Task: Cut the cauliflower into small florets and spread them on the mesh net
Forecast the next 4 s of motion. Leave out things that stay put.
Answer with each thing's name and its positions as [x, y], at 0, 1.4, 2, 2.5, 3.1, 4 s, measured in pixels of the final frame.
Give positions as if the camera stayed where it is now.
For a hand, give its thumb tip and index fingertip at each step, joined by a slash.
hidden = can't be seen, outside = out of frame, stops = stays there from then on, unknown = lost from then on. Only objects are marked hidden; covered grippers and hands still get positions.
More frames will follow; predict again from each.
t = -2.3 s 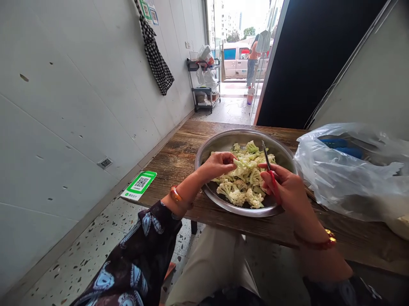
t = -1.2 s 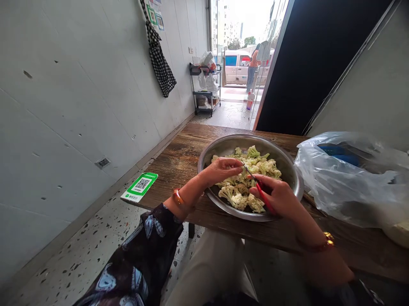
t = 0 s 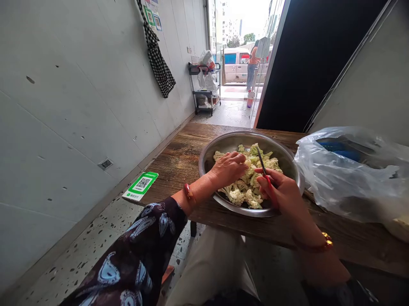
pale cauliflower floret: hidden [243, 173] [257, 174] [255, 176] [254, 173] hidden
left hand: [245, 172]/[245, 172] [247, 164]/[237, 169] [259, 183]/[248, 181] [250, 183]/[244, 183] [251, 170]/[253, 174] [219, 158]/[225, 149]
right hand: [256, 178]/[254, 172] [255, 177]/[260, 164] [257, 183]/[255, 169] [254, 185]/[252, 173] [252, 186]/[254, 170] [256, 173]/[259, 166]

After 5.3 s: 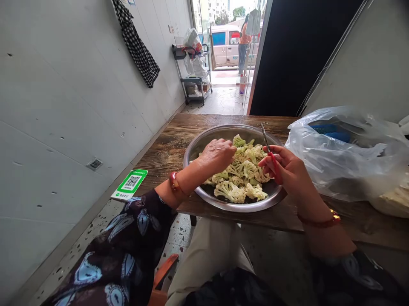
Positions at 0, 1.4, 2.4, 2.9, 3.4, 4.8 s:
left hand: [231, 159]/[231, 158] [245, 157]/[244, 155] [236, 156]/[241, 152] [232, 139]/[237, 137] [226, 146]/[229, 141] [235, 165]/[239, 166]

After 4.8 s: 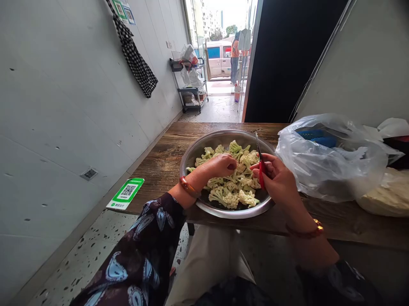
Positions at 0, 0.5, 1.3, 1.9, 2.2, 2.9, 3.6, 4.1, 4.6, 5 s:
red-handled scissors: [261, 162] [262, 163] [259, 163] [260, 163] [266, 160] [266, 160] [249, 170] stops
long-stemmed cauliflower floret: [239, 168] [238, 163] [241, 160] [249, 161] [251, 166] [243, 156] [227, 142] stops
left hand: [230, 171]/[235, 172] [239, 158]/[237, 158] [241, 155]/[240, 154] [248, 165]/[245, 161] [249, 165]/[249, 162] [244, 160]/[246, 150] [233, 147]/[229, 135] [234, 150]/[231, 134] stops
right hand: [252, 169]/[256, 156] [253, 168]/[258, 157] [251, 170]/[256, 157] [251, 171]/[258, 156] [255, 170]/[263, 154] [253, 168]/[264, 153] [243, 176]/[244, 163] stops

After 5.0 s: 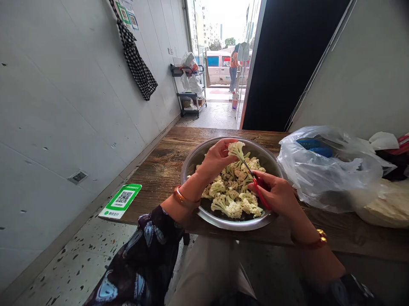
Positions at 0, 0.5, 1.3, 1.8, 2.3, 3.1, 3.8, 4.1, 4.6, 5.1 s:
red-handled scissors: [254, 179] [254, 180] [255, 179] [256, 180] [255, 179] [271, 168] [265, 174] [265, 173] [272, 167] [272, 167]
long-stemmed cauliflower floret: [236, 150] [237, 151] [237, 150] [240, 153] [241, 153] [249, 163] [258, 170] [256, 172] hidden hidden
left hand: [242, 160]/[238, 143] [244, 160]/[239, 144] [239, 156]/[238, 143] [243, 161]/[243, 147] [243, 159]/[241, 147] [250, 159]/[245, 168] [259, 178]/[258, 174] [256, 175]/[254, 176] [247, 165]/[251, 164] [250, 173]/[251, 178]
right hand: [249, 184]/[249, 173] [249, 183]/[248, 173] [249, 184]/[249, 173] [250, 182]/[248, 172] [249, 182]/[244, 174] [255, 177]/[265, 162] [254, 179]/[260, 164] [254, 180]/[259, 165] [258, 177]/[265, 162] [256, 176]/[265, 163]

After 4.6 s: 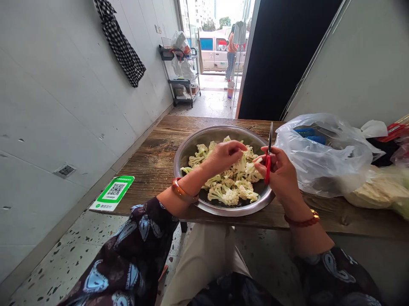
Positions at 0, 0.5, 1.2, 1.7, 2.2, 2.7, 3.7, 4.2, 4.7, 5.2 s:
red-handled scissors: [268, 155] [268, 155] [258, 165] [261, 166] [261, 176] [274, 166] [273, 169] [275, 169] [271, 171] [270, 172]
steel bowl of cauliflower: [226, 170] [226, 170] [235, 165] [234, 164] [238, 171] [238, 183] [224, 185] [232, 184] [229, 188] [230, 188]
left hand: [243, 154]/[246, 152] [246, 162]/[247, 167] [221, 139]/[225, 138] [229, 152]/[229, 154] [232, 158]/[226, 163] [238, 159]/[237, 163] [238, 183]/[241, 181] [237, 163]/[234, 167] [236, 151]/[236, 153] [226, 154]/[230, 151]
right hand: [253, 166]/[261, 150] [252, 165]/[261, 151] [246, 171]/[250, 159] [248, 173]/[251, 161] [249, 187]/[249, 174] [261, 176]/[259, 164] [263, 173]/[264, 163] [264, 173]/[264, 163] [260, 176]/[260, 167] [260, 176]/[260, 166]

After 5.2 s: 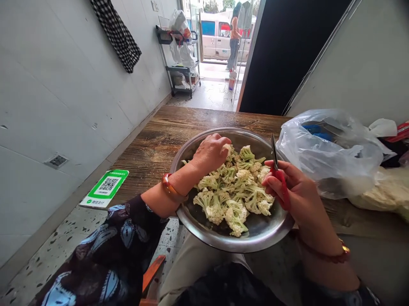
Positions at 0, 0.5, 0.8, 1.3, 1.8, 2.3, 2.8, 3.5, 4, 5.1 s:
red-handled scissors: [277, 172] [278, 171] [276, 172] [274, 173] [268, 175] [259, 176] stops
large cauliflower floret: hidden [242, 171] [243, 158] [243, 153] [234, 147] [231, 142] [235, 145] [237, 146] [237, 145] [232, 148]
left hand: [228, 150]/[232, 147] [239, 169]/[238, 171] [242, 154]/[241, 152] [241, 152]/[243, 145] [235, 140]/[233, 140] [229, 132]/[227, 139] [233, 136]/[233, 142] [236, 139]/[235, 142] [235, 139]/[233, 140] [231, 138]/[232, 146]
right hand: [266, 176]/[265, 165] [267, 177]/[266, 165] [266, 177]/[265, 165] [264, 178]/[262, 167] [259, 180]/[256, 168] [251, 185]/[250, 170] stops

